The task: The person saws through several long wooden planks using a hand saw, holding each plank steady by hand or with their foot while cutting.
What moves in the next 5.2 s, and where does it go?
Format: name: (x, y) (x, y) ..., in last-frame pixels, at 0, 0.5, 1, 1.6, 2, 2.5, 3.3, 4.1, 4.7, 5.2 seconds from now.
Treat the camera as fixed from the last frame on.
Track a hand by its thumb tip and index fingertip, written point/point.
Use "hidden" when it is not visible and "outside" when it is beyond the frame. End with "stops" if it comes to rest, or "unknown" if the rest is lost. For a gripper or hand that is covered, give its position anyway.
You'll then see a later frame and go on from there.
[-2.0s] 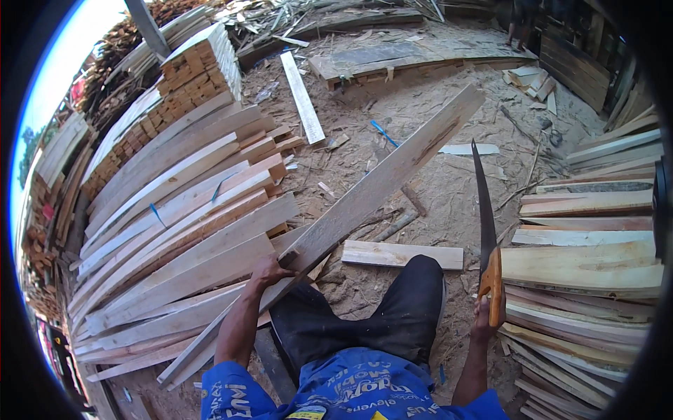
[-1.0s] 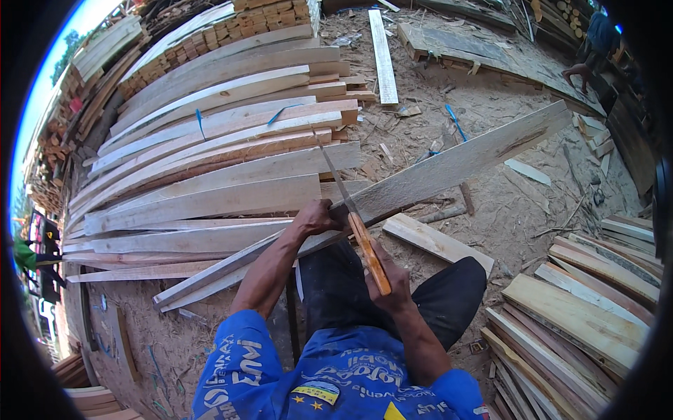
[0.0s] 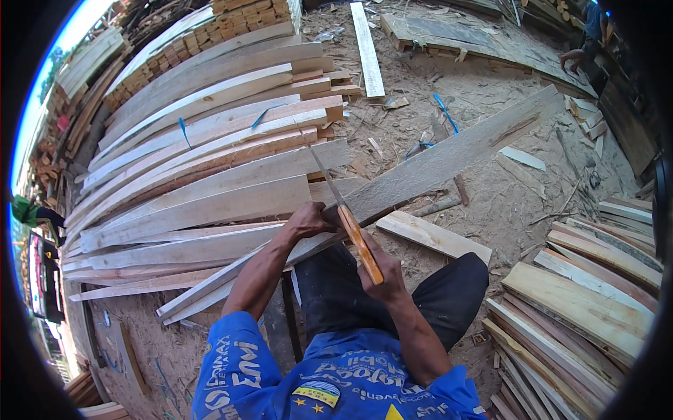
hand saw with orange handle: (342, 207) (345, 220) (353, 233) (394, 306) (364, 250) (353, 229) (370, 278) (353, 237) (380, 286) (381, 290)
thin brown measuring stick: (237, 268) (234, 270) (235, 269) (237, 262) (237, 269) (217, 296) (215, 290) (205, 308) (184, 325) (181, 336)
left hand: (337, 231)/(322, 217) (333, 231)/(317, 219) (335, 235)/(318, 220) (334, 227)/(319, 212) (339, 236)/(324, 219) (335, 226)/(321, 209) (335, 224)/(333, 206) (343, 232)/(335, 214) (344, 237)/(337, 214) (346, 240)/(339, 222)
right hand: (362, 262)/(366, 230) (364, 282)/(369, 250) (371, 299)/(376, 264) (419, 384)/(426, 360) (383, 318)/(391, 285) (370, 289)/(377, 256) (388, 349)/(395, 318) (368, 301)/(377, 270) (393, 356)/(404, 328) (393, 368)/(403, 337)

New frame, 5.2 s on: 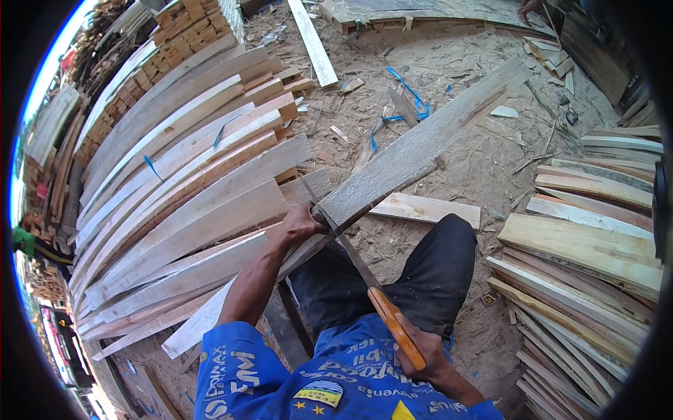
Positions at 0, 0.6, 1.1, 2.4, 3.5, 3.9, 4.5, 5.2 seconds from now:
hand saw with orange handle: (365, 273) (356, 260) (398, 213) (474, 218) stops
long pale wooden plank: (336, 208) (230, 293) (238, 294) (290, 304) (323, 30) stops
wide pale wooden plank: (189, 235) (189, 235) (189, 235) (189, 235) (178, 244) (161, 264) (182, 301) (215, 312)
thin brown measuring stick: (192, 360) hidden hidden (262, 356) stops
left hand: (327, 231)/(317, 214) (323, 226)/(310, 208) (335, 235)/(320, 220) (245, 326)/(256, 312) (319, 257)/(328, 259) (311, 250)/(323, 256) (224, 292)/(237, 270) (226, 317)/(235, 299)
right hand: (399, 349)/(400, 315) (393, 324)/(392, 290) (429, 274)/(435, 245) (432, 241)/(432, 233) (295, 179)/(301, 176) (296, 208)/(298, 195) (306, 294)/(299, 281) (392, 278)/(385, 271)

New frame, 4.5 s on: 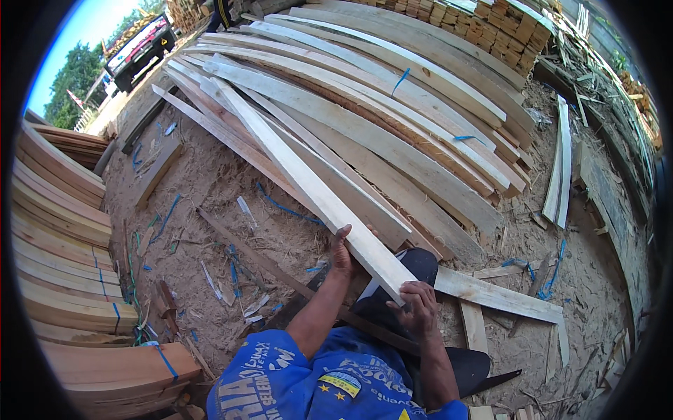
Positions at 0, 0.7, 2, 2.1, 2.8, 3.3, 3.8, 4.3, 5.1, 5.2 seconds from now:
hand saw with orange handle: (494, 381) (494, 381) (494, 381) (494, 381) (494, 381) (494, 381) (494, 381) (479, 386) (485, 395) (499, 404)
wide pale wooden plank: (310, 187) (323, 228) (494, 59) (523, 95) (375, 269) (372, 270) (392, 281) (439, 295) (455, 276) (458, 266)
thin brown measuring stick: (294, 286) (294, 286) (294, 286) (294, 286) (294, 286) (297, 273) (318, 235) (340, 245) (348, 234) (356, 230)
left hand: (345, 226)/(367, 224) (319, 238)/(333, 231) unknown
right hand: (391, 304)/(404, 295) (438, 360)/(435, 349) (571, 289)/(577, 263) (579, 298)/(584, 269) (451, 313)/(446, 308) (408, 337)/(416, 328) (432, 298)/(427, 284) (463, 397)/(467, 400) (448, 405)/(463, 406) outside

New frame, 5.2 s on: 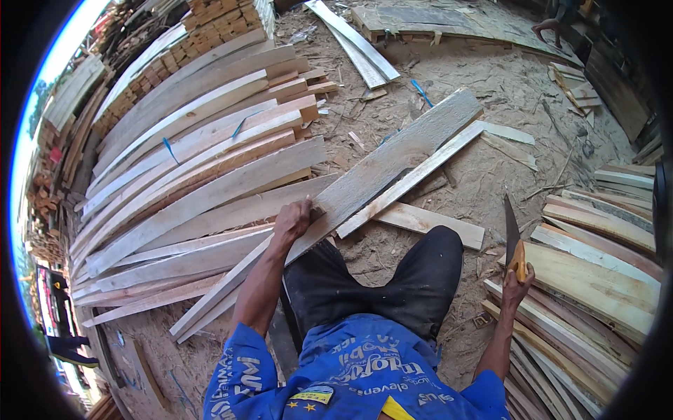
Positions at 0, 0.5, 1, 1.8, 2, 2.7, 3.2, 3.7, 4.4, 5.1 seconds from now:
hand saw with orange handle: (513, 237) (342, 230) (335, 247) (320, 225) (349, 262) (338, 243) (330, 238) (322, 222) (341, 254) (355, 262)
wide pale wooden plank: (336, 205) (334, 213) (329, 219) (318, 209) stops
thin brown measuring stick: (240, 273) (237, 273) (234, 275) (231, 299) (231, 298) (234, 295) stops
left hand: (309, 201)/(306, 215) (314, 202)/(313, 207) (317, 211)/(313, 206) (311, 190)/(310, 199) (307, 189)/(307, 199) stops
right hand: (509, 273)/(520, 264) (381, 290)/(388, 265) (377, 309)/(376, 282) (358, 278)/(359, 247) (391, 331)/(392, 303) (380, 300)/(378, 272) (374, 302)/(373, 271) (360, 280)/(357, 247) (375, 318)/(377, 287) (384, 317)/(384, 290)

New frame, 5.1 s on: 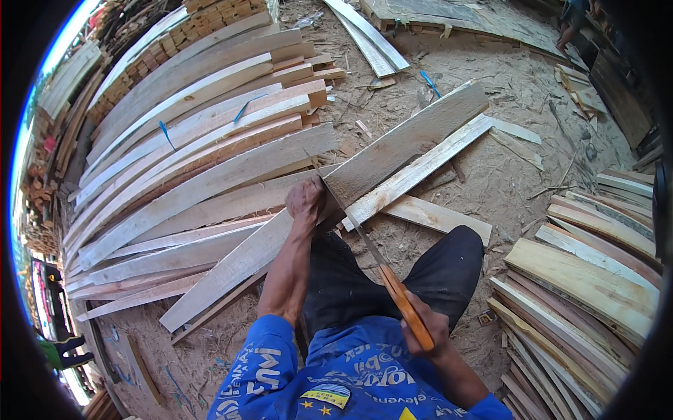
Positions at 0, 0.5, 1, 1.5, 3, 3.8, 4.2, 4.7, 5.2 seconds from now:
hand saw with orange handle: (377, 258) (366, 247) (370, 248) (371, 253) (482, 235) (487, 252) stops
wide pale wooden plank: (326, 195) (327, 196) (326, 196) (325, 198) (264, 294) (269, 307) (287, 305) (321, 98) (320, 43)
thin brown measuring stick: (242, 289) (241, 290) (239, 292) (236, 295) (236, 332) (262, 339) stops
left hand: (317, 177)/(313, 189) (318, 175)/(314, 187) (316, 176)/(313, 186) (319, 180)/(314, 189) (342, 227)/(333, 247) (246, 318)/(230, 333) (227, 322)/(242, 309) (300, 166)/(307, 150) (341, 257)/(351, 263)
right hand: (401, 316)/(403, 287) (392, 313)/(395, 281) (396, 314)/(399, 283) (400, 316)/(402, 285) (481, 291)/(494, 266) (355, 276)/(366, 273) (405, 281)/(411, 262) (464, 249)/(451, 243) (310, 193)/(316, 194)

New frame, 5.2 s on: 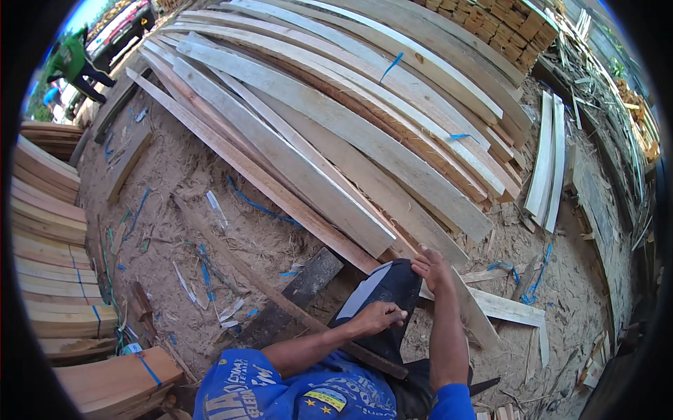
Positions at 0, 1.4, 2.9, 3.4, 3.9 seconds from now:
pale knotted wooden plank: (284, 157) (362, 252) (292, 311) (337, 277) (349, 285)
thin brown measuring stick: (279, 299) (279, 299) (277, 285) (243, 236) (268, 237)
left hand: (408, 315)/(403, 322) (324, 198)/(332, 201) (259, 254)/(255, 255) (256, 215)/(232, 214) (308, 252)/(296, 239)
right hand: (432, 246)/(429, 248) (489, 364)/(482, 367) (441, 365)/(453, 347) (345, 287)/(346, 288) (403, 301)/(400, 306)

